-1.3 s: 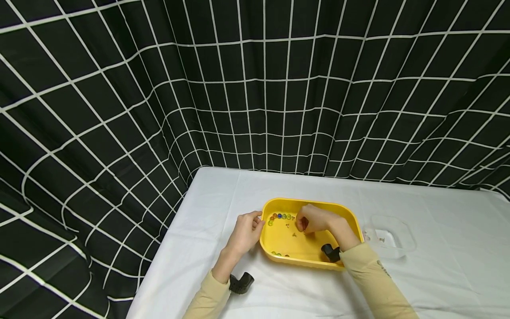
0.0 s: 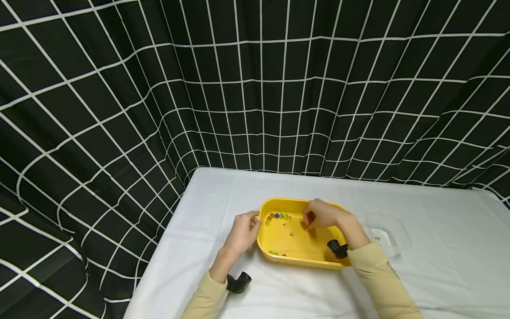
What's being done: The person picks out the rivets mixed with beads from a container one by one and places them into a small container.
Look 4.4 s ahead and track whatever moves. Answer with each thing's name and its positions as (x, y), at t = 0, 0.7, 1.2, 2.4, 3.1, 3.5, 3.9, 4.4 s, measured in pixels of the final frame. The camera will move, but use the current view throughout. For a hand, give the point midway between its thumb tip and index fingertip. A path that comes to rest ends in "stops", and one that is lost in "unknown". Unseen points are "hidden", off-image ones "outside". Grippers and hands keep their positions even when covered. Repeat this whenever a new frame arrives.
small metal rivet: (306, 229) (317, 223) (329, 220) (353, 220) (369, 221) (373, 223) hidden hidden
right hand: (314, 227) (325, 223) (335, 220) (359, 218) (374, 221) (377, 224) (379, 225) (374, 222)

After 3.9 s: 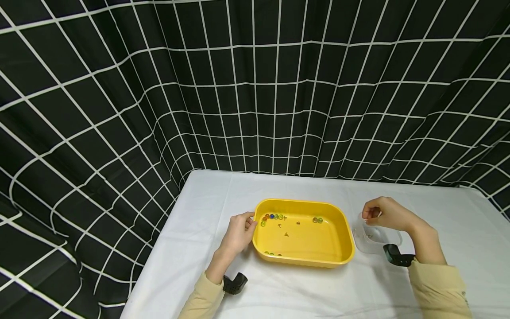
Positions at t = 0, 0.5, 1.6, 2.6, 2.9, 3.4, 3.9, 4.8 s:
right hand: (370, 222) (365, 220) (334, 214) (309, 220) (305, 223) (304, 224) (305, 225) (306, 228)

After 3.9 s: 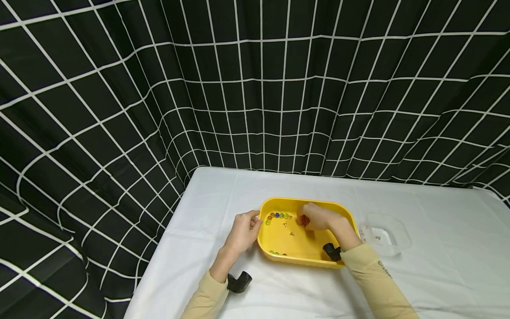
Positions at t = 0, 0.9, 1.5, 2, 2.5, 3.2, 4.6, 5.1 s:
small metal rivet: hidden (304, 230) (309, 228) (316, 224) (326, 222) (342, 220) (370, 220) (375, 223)
right hand: (311, 225) (312, 228) (317, 226) (324, 222) (332, 222) (349, 219) (377, 220) (382, 222)

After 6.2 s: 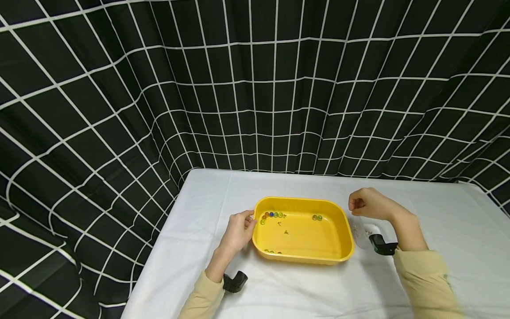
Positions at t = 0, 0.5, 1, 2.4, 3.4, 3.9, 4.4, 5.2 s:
right hand: (357, 213) (340, 211) (327, 214) (300, 227) (291, 234) (291, 234) (291, 234) (298, 230)

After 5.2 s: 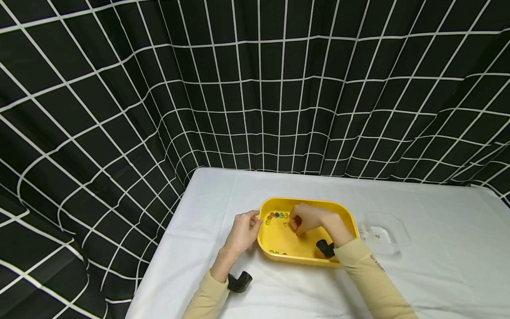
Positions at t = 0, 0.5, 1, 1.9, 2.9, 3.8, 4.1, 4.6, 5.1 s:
small metal rivet: (297, 233) (303, 230) (310, 227) (325, 223) (353, 221) (363, 220) (369, 221) (376, 223) hidden
right hand: (304, 232) (310, 227) (316, 226) (332, 222) (357, 221) (368, 220) (374, 220) (380, 223) (383, 224)

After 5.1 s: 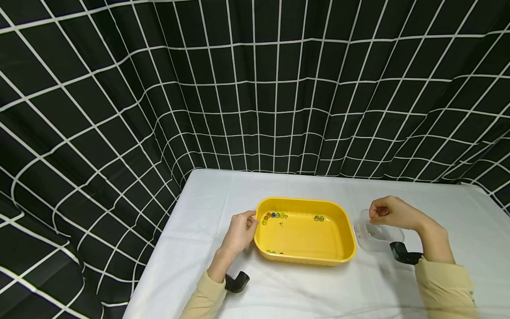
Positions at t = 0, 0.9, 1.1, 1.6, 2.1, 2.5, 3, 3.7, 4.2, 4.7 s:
right hand: (376, 222) (365, 216) (357, 214) (338, 211) (320, 214) (307, 216) (299, 219) (289, 223) (287, 225) (286, 225)

